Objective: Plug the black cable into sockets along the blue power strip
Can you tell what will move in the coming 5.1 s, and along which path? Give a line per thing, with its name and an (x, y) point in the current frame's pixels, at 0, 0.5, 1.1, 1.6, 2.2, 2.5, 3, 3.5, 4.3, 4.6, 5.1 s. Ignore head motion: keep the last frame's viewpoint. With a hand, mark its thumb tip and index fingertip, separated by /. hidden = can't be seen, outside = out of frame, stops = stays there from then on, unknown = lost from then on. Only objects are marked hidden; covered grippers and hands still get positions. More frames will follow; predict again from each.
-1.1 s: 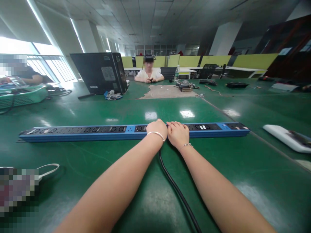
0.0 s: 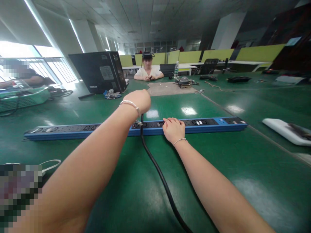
black power cable with plug: (145, 104) (126, 122) (126, 124) (125, 126) (126, 118) (102, 115) (98, 124) (99, 126) (100, 126) (100, 126) (90, 111)
left hand: (147, 101)/(143, 100) (129, 120)/(125, 121) (128, 121)/(125, 122) (130, 123)/(127, 123) (127, 115)/(123, 115) (104, 113)/(101, 113) (100, 122)/(97, 123) (102, 124)/(100, 124) (103, 124)/(101, 125) (103, 124)/(101, 124) (91, 108)/(87, 110)
right hand: (166, 123)/(163, 120) (166, 122)/(163, 120) (166, 122)/(163, 121) (166, 122)/(163, 120) (152, 131)/(151, 124) stops

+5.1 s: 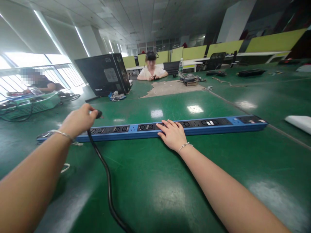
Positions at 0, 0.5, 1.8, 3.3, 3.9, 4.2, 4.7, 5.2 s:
black power cable with plug: (97, 114) (128, 124) (131, 128) hidden (159, 124) (160, 127) (160, 129) (160, 126)
left hand: (98, 111)/(94, 112) (129, 122)/(126, 123) (136, 125)/(132, 125) unknown

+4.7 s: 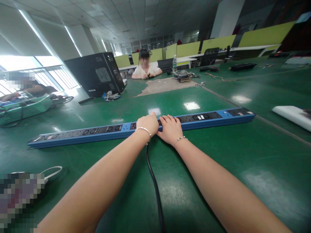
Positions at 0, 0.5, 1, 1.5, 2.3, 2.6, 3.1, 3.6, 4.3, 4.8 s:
black power cable with plug: (153, 126) (152, 123) (152, 123) (152, 122) (152, 123) (152, 123) (152, 123) (151, 123) (153, 123) (173, 119)
left hand: (155, 121)/(153, 118) (144, 120)/(142, 122) (146, 127)/(145, 124) (148, 129)/(148, 124) (147, 124)/(148, 123) (149, 127)/(148, 123) (149, 127)/(148, 123) (148, 125)/(148, 124) (151, 127)/(148, 123) (156, 132)/(148, 122)
right hand: (155, 129)/(160, 118) (155, 129)/(155, 120) (149, 122)/(150, 118) (150, 124)/(150, 119) (133, 142)/(136, 141) (137, 144)/(136, 144) (141, 138)/(140, 139) (150, 123)/(151, 123) (150, 121)/(152, 117) unknown

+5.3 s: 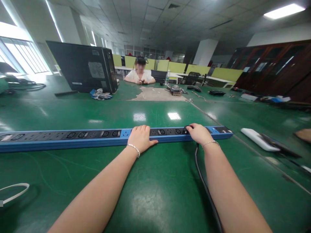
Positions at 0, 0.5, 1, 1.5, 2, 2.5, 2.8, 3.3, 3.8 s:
black power cable with plug: (188, 128) (187, 129) (186, 130) (187, 128) (213, 124) (209, 127) stops
right hand: (187, 127)/(188, 128) (187, 129)/(188, 131) (186, 130)/(188, 131) (189, 126)/(190, 127) (213, 122)/(213, 127) (208, 125)/(212, 127) (209, 125)/(213, 126) (206, 127)/(211, 128) (206, 126)/(210, 128)

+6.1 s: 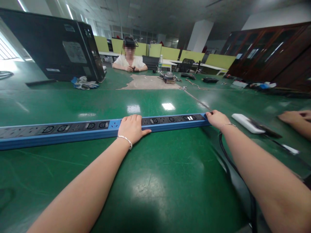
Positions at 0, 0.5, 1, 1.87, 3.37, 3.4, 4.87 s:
black power cable with plug: (207, 116) (215, 107) (203, 113) hidden (203, 117) (203, 117) (180, 118)
left hand: (150, 130)/(141, 120) (151, 130)/(141, 121) (151, 131)/(141, 120) (151, 130)/(141, 121) (152, 131)/(154, 119) stops
right hand: (206, 113)/(209, 115) (212, 105)/(217, 109) (201, 111)/(206, 115) unknown

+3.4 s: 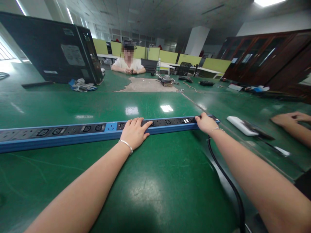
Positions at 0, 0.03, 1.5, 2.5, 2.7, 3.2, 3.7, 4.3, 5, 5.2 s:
black power cable with plug: (198, 119) (198, 119) (177, 120) (176, 120) (177, 120) (171, 117) (147, 120) (140, 123) (140, 125) (139, 125)
left hand: (149, 133)/(150, 121) (149, 133)/(151, 122) (148, 133)/(152, 122) (150, 131)/(147, 120) (150, 131)/(147, 120) (149, 131)/(144, 120) (145, 133)/(137, 122) (145, 133)/(137, 123) (144, 130)/(138, 123) (143, 130)/(138, 122)
right hand: (196, 116)/(199, 118) (196, 116)/(199, 118) (175, 117)/(180, 119) (175, 118)/(179, 120) (175, 118)/(179, 120) (172, 113)/(175, 120) (145, 117)/(149, 118) (140, 119)/(141, 120) (139, 120)/(143, 119) (139, 119)/(144, 120)

